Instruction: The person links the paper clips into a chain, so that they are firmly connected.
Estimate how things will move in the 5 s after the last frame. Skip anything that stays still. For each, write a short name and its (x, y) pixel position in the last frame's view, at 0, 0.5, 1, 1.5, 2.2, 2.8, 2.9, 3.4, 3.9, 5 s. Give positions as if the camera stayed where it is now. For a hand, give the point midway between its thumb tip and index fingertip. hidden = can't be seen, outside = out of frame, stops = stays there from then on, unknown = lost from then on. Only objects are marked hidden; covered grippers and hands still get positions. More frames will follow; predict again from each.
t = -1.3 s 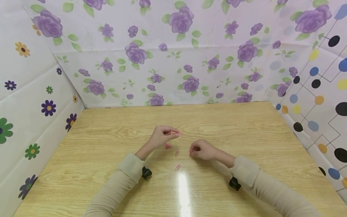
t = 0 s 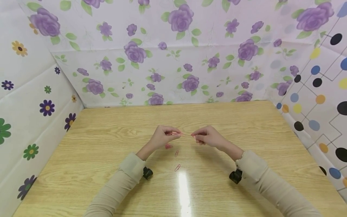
pink paper clip chain: (169, 143) (169, 144) (169, 144) (170, 144) (170, 144) (170, 145) (170, 145) (170, 146) (170, 146) (162, 148)
pink paper clip: (191, 136) (187, 136) (184, 136) (183, 136) (184, 135) (186, 136) (186, 136) (185, 137) (183, 137) hidden
left hand: (178, 134) (179, 134) (179, 135) (179, 135) (179, 135) (176, 135) (176, 135) (178, 135) (178, 136) (163, 139)
right hand: (191, 135) (186, 134) (184, 134) (183, 134) (184, 134) (186, 134) (186, 134) (185, 134) (184, 133) (176, 151)

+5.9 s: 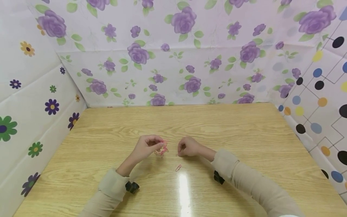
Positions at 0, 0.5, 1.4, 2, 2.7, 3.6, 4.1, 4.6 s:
pink paper clip: (178, 155) (183, 148) (190, 143) (192, 144) (184, 144) (182, 142) stops
left hand: (162, 142) (164, 143) (169, 143) (171, 143) (174, 142) (176, 143) (174, 142) (178, 142)
right hand: (177, 152) (181, 146) (188, 143) (191, 144) (185, 143) (184, 141) (184, 139) (182, 140)

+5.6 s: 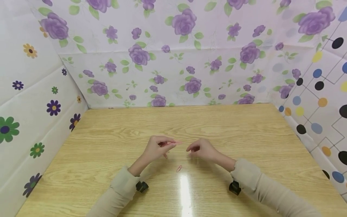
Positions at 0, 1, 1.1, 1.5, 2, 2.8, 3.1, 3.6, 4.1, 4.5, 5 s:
pink paper clip: (179, 169) (179, 169) (179, 169) (178, 169) (183, 160) (192, 148) (190, 147) (191, 146) (191, 150) (192, 148) (189, 147)
left hand: (173, 143) (159, 149) (159, 149) (159, 149) (161, 150) (164, 150) (165, 149) (167, 148) (167, 148) (169, 147) (170, 145)
right hand: (186, 152) (176, 165) (177, 166) (179, 166) (181, 158) (185, 146) (186, 147) (186, 145) stops

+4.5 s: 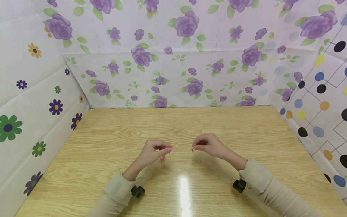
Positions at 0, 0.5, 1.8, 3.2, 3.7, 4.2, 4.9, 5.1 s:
pink paper clip chain: (163, 156) (164, 156) (168, 156) (176, 146) (177, 149) (167, 153) (164, 155) (164, 154)
pink paper clip: (193, 149) (191, 148) (184, 146) (183, 144) (182, 146) (173, 146) hidden hidden
left hand: (170, 147) (171, 146) (177, 146) (178, 146) (178, 150) (169, 150) (158, 152) (158, 153)
right hand: (190, 147) (190, 146) (185, 145) (185, 144) (181, 145) (177, 142) (169, 143) (167, 143)

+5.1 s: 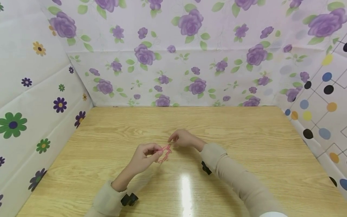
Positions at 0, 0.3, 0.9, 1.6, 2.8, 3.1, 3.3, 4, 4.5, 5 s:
pink paper clip chain: (166, 154) (166, 154) (166, 155) (166, 157) (176, 155) (178, 155) (180, 155) (186, 153) (187, 153) (191, 152)
left hand: (160, 152) (161, 152) (161, 151) (160, 149) (166, 144) (168, 143) (170, 143) (177, 141) (181, 140) (182, 139)
right hand: (169, 143) (168, 144) (170, 147) (172, 142) (188, 140) (190, 138) (192, 137) stops

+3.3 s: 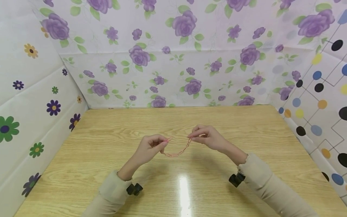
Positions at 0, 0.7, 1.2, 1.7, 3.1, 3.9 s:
pink paper clip chain: (176, 155) (182, 153) (183, 153) (187, 152) (189, 154) (190, 155)
left hand: (166, 143) (173, 141) (177, 140) (178, 139) (183, 143) (184, 144)

